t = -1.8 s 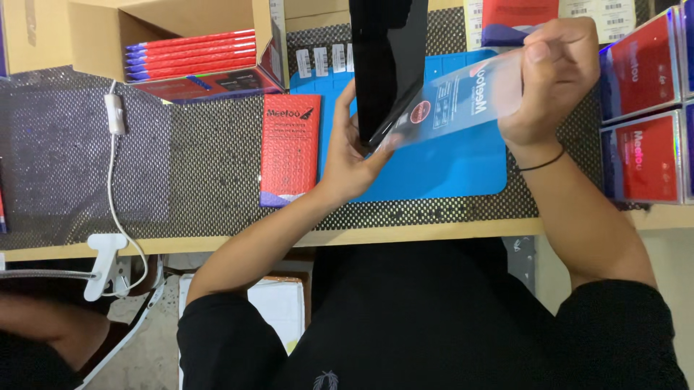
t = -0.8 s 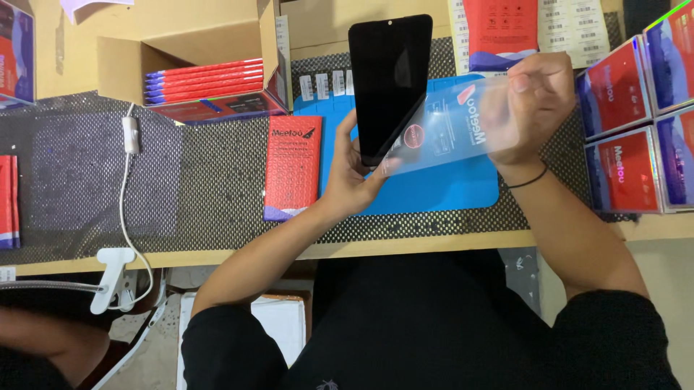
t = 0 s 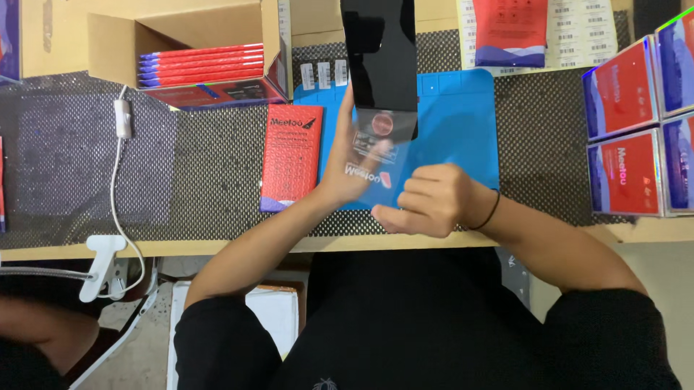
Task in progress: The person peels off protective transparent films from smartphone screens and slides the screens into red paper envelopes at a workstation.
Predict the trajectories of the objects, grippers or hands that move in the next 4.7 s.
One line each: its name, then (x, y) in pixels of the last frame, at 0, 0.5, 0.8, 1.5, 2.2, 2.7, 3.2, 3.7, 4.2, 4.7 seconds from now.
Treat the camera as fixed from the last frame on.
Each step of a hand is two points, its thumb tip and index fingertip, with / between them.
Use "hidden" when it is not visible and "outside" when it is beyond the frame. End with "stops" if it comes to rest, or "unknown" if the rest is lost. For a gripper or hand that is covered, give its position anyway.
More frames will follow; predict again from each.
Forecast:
smartphone screen panel: (382, 60) (382, 62) (384, 67) (361, 57) (363, 59) (382, 68) (400, 84) (420, 95) (421, 98) (425, 105)
transparent printed protective film: (377, 157) (365, 190) (362, 191) (357, 188) (360, 187) (386, 168) (437, 127) (434, 119) (434, 112) (431, 106)
left hand: (388, 143)/(351, 85) (390, 145)/(352, 86) (391, 150)/(354, 85) (375, 135)/(328, 78) (377, 134)/(333, 78) (391, 155)/(352, 86) (395, 150)/(371, 91) (403, 162)/(389, 102) (404, 163)/(393, 102) (406, 166)/(399, 108)
right hand: (378, 213)/(378, 208) (365, 251)/(348, 254) (361, 250)/(347, 253) (360, 251)/(352, 253) (361, 247)/(353, 247) (412, 212)/(409, 212) (514, 98)/(511, 91) (507, 76)/(504, 76) (504, 61)/(495, 64) (493, 45)/(486, 51)

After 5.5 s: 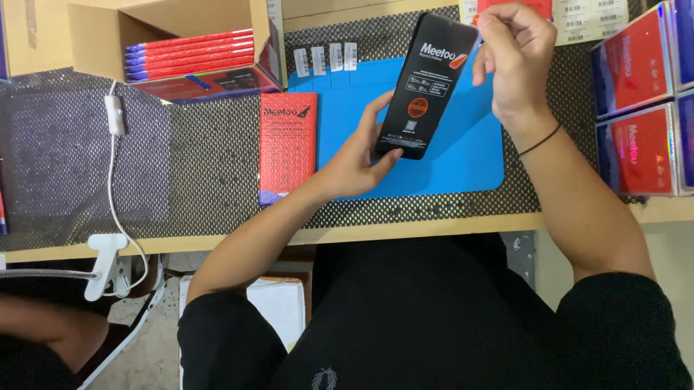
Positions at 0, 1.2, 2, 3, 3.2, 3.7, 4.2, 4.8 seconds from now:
smartphone screen panel: (425, 86) (407, 71) (388, 55) (382, 62) (381, 63) (385, 62) (385, 53) (335, 62)
transparent printed protective film: (427, 86) (407, 71) (388, 55) (382, 62) (381, 63) (385, 62) (385, 53) hidden
left hand: (403, 151)/(396, 91) (393, 138)/(381, 87) (387, 129)/(363, 77) (359, 101)/(375, 85) (355, 102)/(374, 86) (358, 104)/(369, 81) (387, 148)/(368, 68) (330, 97)/(329, 64)
right hand: (483, 15)/(476, 25) (426, 85)/(413, 82) (425, 71)/(423, 88) (395, 107)/(398, 121) (394, 105)/(398, 121) (398, 98)/(402, 113) (379, 124)/(395, 118) (370, 127)/(369, 97)

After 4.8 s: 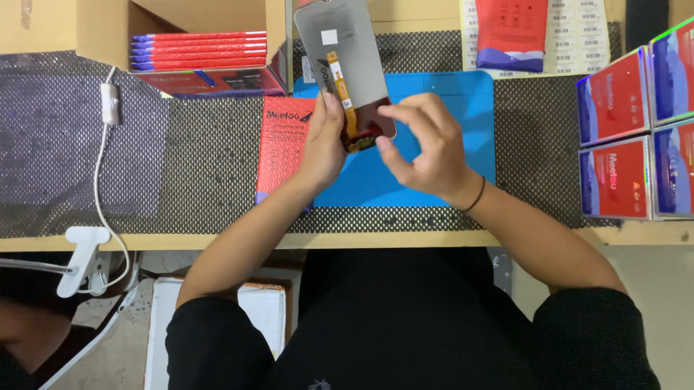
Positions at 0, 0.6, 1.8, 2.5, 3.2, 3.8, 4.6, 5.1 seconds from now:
smartphone screen panel: (347, 71) (383, 56) (411, 53) (408, 59) (416, 55) (457, 40) (475, 33) (471, 33)
left hand: (340, 104)/(339, 72) (367, 113)/(378, 89) (385, 130)/(404, 150) (402, 140)/(403, 131) (386, 135)/(411, 137) (413, 163)/(413, 128) (412, 176)/(418, 164) (407, 156)/(400, 116)
right hand: (379, 135)/(380, 107) (402, 109)/(400, 124) (423, 97)/(415, 105) (413, 105)/(409, 108) (426, 98)/(423, 114) (472, 63)/(467, 88) (492, 45)/(476, 46) (488, 46)/(473, 58)

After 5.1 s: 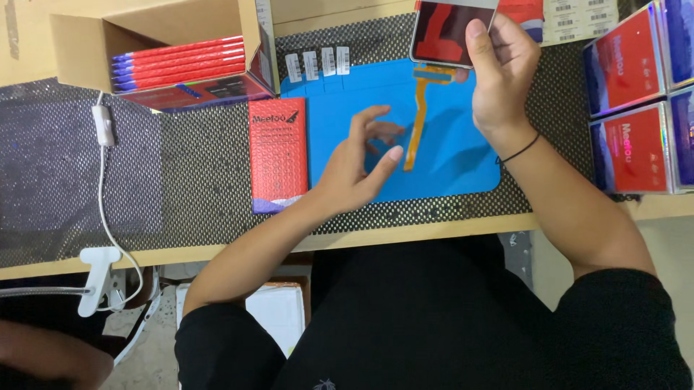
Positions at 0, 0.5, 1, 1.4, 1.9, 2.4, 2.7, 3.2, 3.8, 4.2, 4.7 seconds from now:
smartphone screen panel: (454, 13) (448, 19) (448, 20) (448, 21) (413, 24) (354, 71) (338, 70) (313, 65) (312, 66) (354, 84) (397, 111)
small white barcode sticker: (343, 61) (343, 61) (343, 61) (343, 61) (343, 61) hidden hidden hidden hidden (409, 83) (397, 113)
left hand: (398, 151)/(388, 110) (406, 181)/(420, 180) (412, 190)/(418, 181) (412, 192)/(418, 181) (373, 138)/(344, 91) (363, 108)/(356, 83) (342, 107)/(342, 90) (326, 99)/(303, 71) (321, 91)/(301, 66) (357, 116)/(343, 87) (390, 139)/(384, 110)
right hand: (473, 25)/(460, 39) (465, 30)/(460, 55) (468, 29)/(457, 44) (467, 31)/(457, 44) (428, 59)/(425, 76) (380, 123)/(380, 120) (381, 105)/(375, 93) (358, 66)/(351, 30) (357, 65)/(355, 61) (411, 82)/(424, 82) (395, 108)/(407, 101)

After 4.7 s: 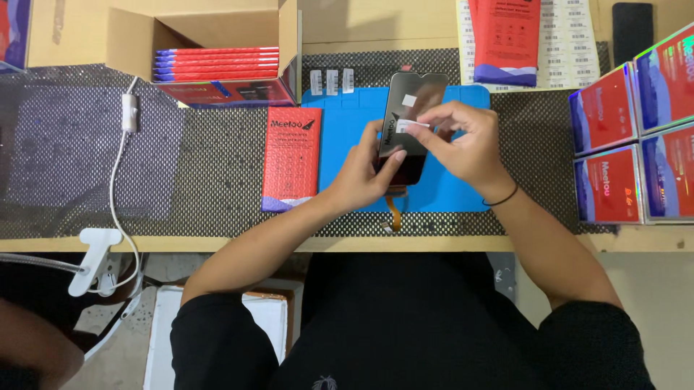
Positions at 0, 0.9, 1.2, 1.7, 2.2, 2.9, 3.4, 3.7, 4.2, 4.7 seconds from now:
smartphone screen panel: (410, 128) (421, 134) (420, 130) (423, 136) (443, 108) (470, 84) (464, 79) (427, 99) (392, 108) hidden
red Meetoo envelope: (292, 158) (292, 158) (292, 158) (292, 158) (293, 159) (353, 166) (367, 145) (363, 146) (359, 141) (368, 136)
small white barcode sticker: (412, 127) (422, 129) (422, 126) (423, 132) (446, 100) (482, 69) (478, 68) (439, 94) hidden hidden
left hand: (401, 152)/(399, 126) (414, 162)/(407, 133) (407, 160)/(408, 131) (410, 164)/(408, 127) (336, 114)/(294, 123) (383, 161)/(360, 118) (410, 162)/(383, 110) (406, 158)/(382, 110) (397, 153)/(383, 108) (387, 139)/(369, 95)
right hand: (409, 125)/(420, 120) (398, 135)/(430, 99) (425, 124)/(431, 90) (413, 141)/(428, 97) (456, 97)/(477, 52) (492, 73)/(529, 37) (485, 75)/(535, 47) (449, 101)/(483, 72) (415, 132)/(415, 110) (404, 144)/(409, 122)

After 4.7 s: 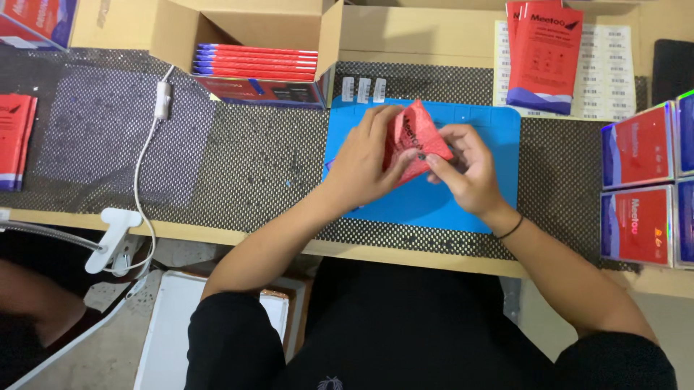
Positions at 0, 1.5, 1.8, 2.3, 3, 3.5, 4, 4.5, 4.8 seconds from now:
red Meetoo envelope: (396, 146) (254, 43) (261, 52) (261, 45) stops
red Meetoo envelope: (545, 61) (545, 61) (545, 61) (545, 61) (545, 61) (545, 61) (547, 65) (472, 71) (385, 134)
left hand: (417, 151)/(403, 107) (256, 53)/(272, 37) (272, 48)/(277, 51) (395, 123)/(402, 114) (428, 171)/(421, 170) (424, 164)/(429, 160) (420, 161)/(423, 158) (408, 154)/(415, 88) (369, 171)/(381, 73)
right hand: (431, 158)/(438, 137) (489, 125)/(461, 122) (483, 129)/(458, 124) (458, 133)/(451, 122) (435, 150)/(428, 142) (494, 112)/(540, 67) (527, 110)/(531, 74) (499, 123)/(473, 103) (423, 183)/(407, 177)

